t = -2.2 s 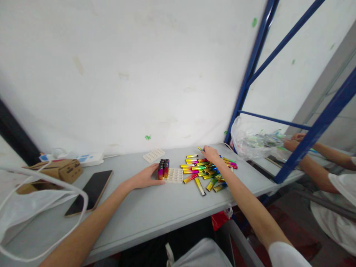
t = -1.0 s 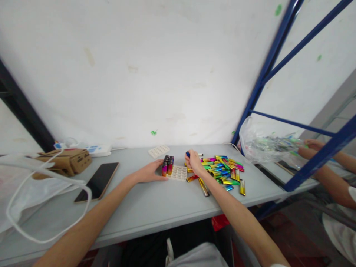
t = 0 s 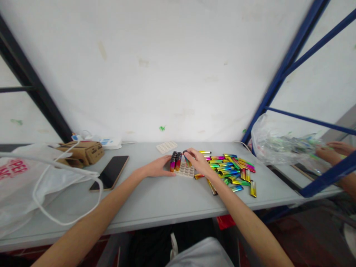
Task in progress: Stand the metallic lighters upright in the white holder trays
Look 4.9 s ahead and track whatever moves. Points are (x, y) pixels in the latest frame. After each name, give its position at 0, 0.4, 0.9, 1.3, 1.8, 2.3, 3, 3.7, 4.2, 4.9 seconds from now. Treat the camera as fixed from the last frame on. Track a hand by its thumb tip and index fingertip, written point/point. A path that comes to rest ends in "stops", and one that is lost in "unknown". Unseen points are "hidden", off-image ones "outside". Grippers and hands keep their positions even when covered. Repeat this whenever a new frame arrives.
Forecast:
blue and gold metallic lighter: (186, 158) (180, 164) (176, 167) stops
silver and gold metallic lighter: (205, 152) (205, 152) (205, 152) (205, 152) (205, 152) (205, 152) (195, 147) (195, 152) stops
right hand: (185, 153)/(183, 156) (180, 161)/(183, 162) (173, 167)/(176, 168) (176, 166)/(179, 168) (177, 167)/(184, 169) (204, 153)/(203, 152) (192, 147)/(192, 144) (192, 143)/(188, 150) (192, 146)/(192, 156) (192, 146)/(194, 157)

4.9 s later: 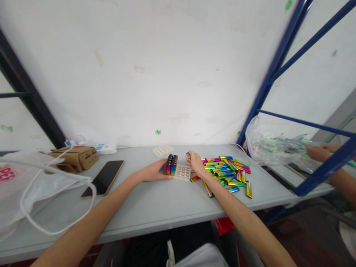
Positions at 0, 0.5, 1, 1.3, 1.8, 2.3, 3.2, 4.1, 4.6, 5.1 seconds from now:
silver and gold metallic lighter: (189, 156) (183, 159) (180, 162) stops
silver and gold metallic lighter: hidden hidden hidden hidden hidden (198, 154) (194, 153) (188, 157) (183, 164) (179, 164)
right hand: (188, 150)/(191, 161) (182, 155)/(181, 158) (180, 160)/(181, 158) (180, 161)/(181, 159) (185, 159)/(183, 156) (199, 155)/(196, 155) (190, 151)/(197, 160) (185, 155)/(190, 163) (180, 160)/(185, 167) (177, 170)/(182, 170)

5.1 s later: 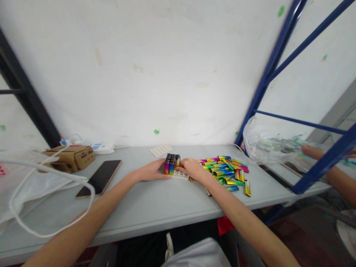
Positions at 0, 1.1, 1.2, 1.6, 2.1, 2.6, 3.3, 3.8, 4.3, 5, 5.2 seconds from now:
pink and gold metallic lighter: hidden (209, 158) (209, 158) (204, 155) (199, 144) (192, 148) (194, 151) (192, 150) (180, 164) stops
right hand: (175, 169)/(180, 170) (223, 158)/(222, 157) unknown

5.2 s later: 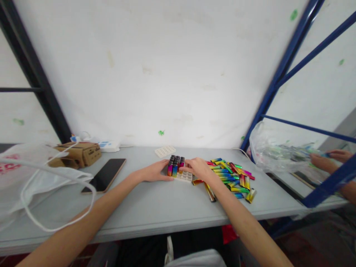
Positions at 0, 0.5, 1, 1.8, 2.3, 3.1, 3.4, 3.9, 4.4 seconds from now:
pink and gold metallic lighter: hidden (194, 164) (195, 149) (196, 156) (196, 156) (184, 168) (182, 169) stops
right hand: (181, 166)/(186, 168) (196, 163)/(195, 162) (197, 149)/(197, 150) (189, 152)/(196, 162) (189, 153)/(196, 162) (181, 164)/(188, 171) (181, 169)/(186, 174) (183, 165)/(189, 170) (202, 167)/(202, 166)

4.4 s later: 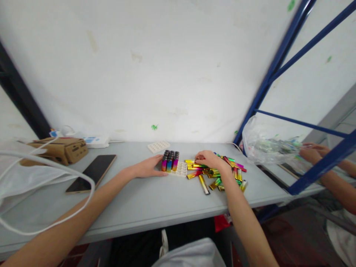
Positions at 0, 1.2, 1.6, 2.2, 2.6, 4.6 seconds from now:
silver and gold metallic lighter: (199, 159) (192, 152) (188, 153) (179, 166) (174, 166) (171, 170)
right hand: (197, 162)/(196, 161) (187, 147)/(191, 154) (185, 151)/(190, 158) (177, 161)/(183, 166) (172, 168)/(178, 170) (198, 141)/(200, 149)

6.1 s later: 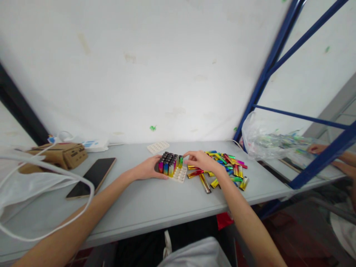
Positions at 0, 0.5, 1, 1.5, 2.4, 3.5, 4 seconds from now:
pink and gold metallic lighter: hidden (197, 162) (195, 150) (199, 147) (185, 164) (180, 165) (180, 164)
right hand: (184, 163)/(184, 162) (195, 168)/(195, 167) (193, 146)/(194, 151) (191, 145)/(199, 154) (183, 161)/(189, 166) (179, 164)/(182, 168) (186, 162)/(189, 167)

